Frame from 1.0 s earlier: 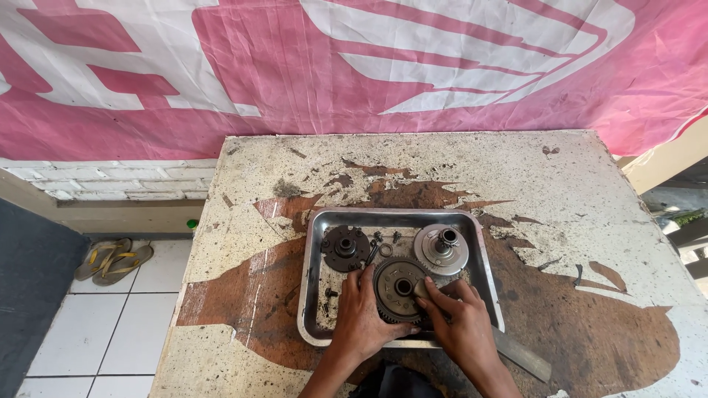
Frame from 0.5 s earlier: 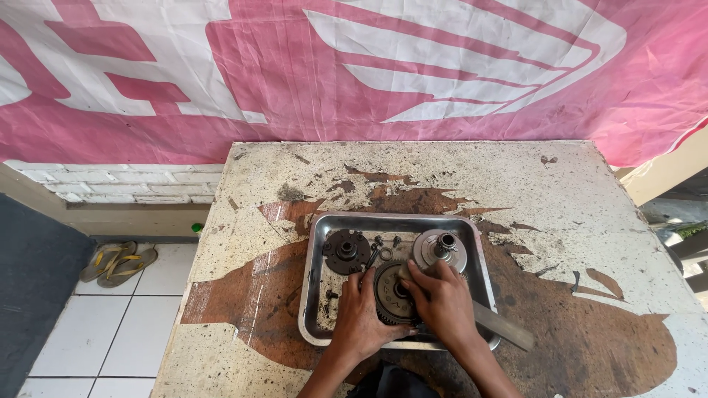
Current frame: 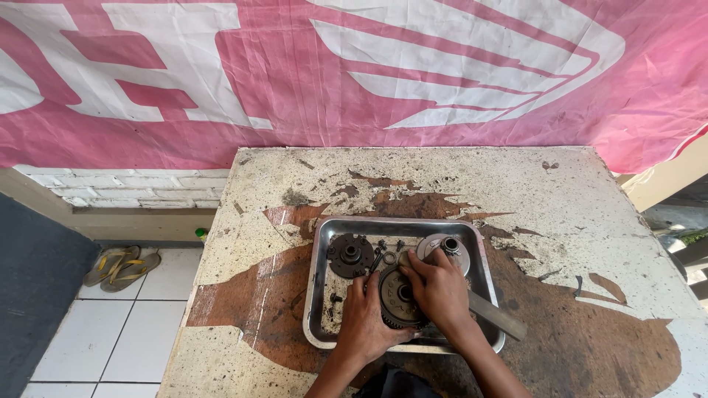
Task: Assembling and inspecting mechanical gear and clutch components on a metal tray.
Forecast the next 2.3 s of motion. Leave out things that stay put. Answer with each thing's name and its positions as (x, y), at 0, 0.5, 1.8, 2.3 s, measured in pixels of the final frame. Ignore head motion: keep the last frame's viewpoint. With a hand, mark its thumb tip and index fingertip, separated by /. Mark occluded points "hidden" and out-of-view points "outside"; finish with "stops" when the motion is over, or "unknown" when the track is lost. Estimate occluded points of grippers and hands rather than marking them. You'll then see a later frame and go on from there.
wooden-handled wire brush: (475, 304) (493, 335) (486, 324) (494, 337)
left hand: (418, 333)/(375, 274) (422, 333)/(373, 269) (423, 325)/(371, 296) (422, 323)/(372, 287)
right hand: (405, 269)/(410, 255) (421, 295)/(423, 280) (414, 288)/(418, 272) (422, 302)/(425, 284)

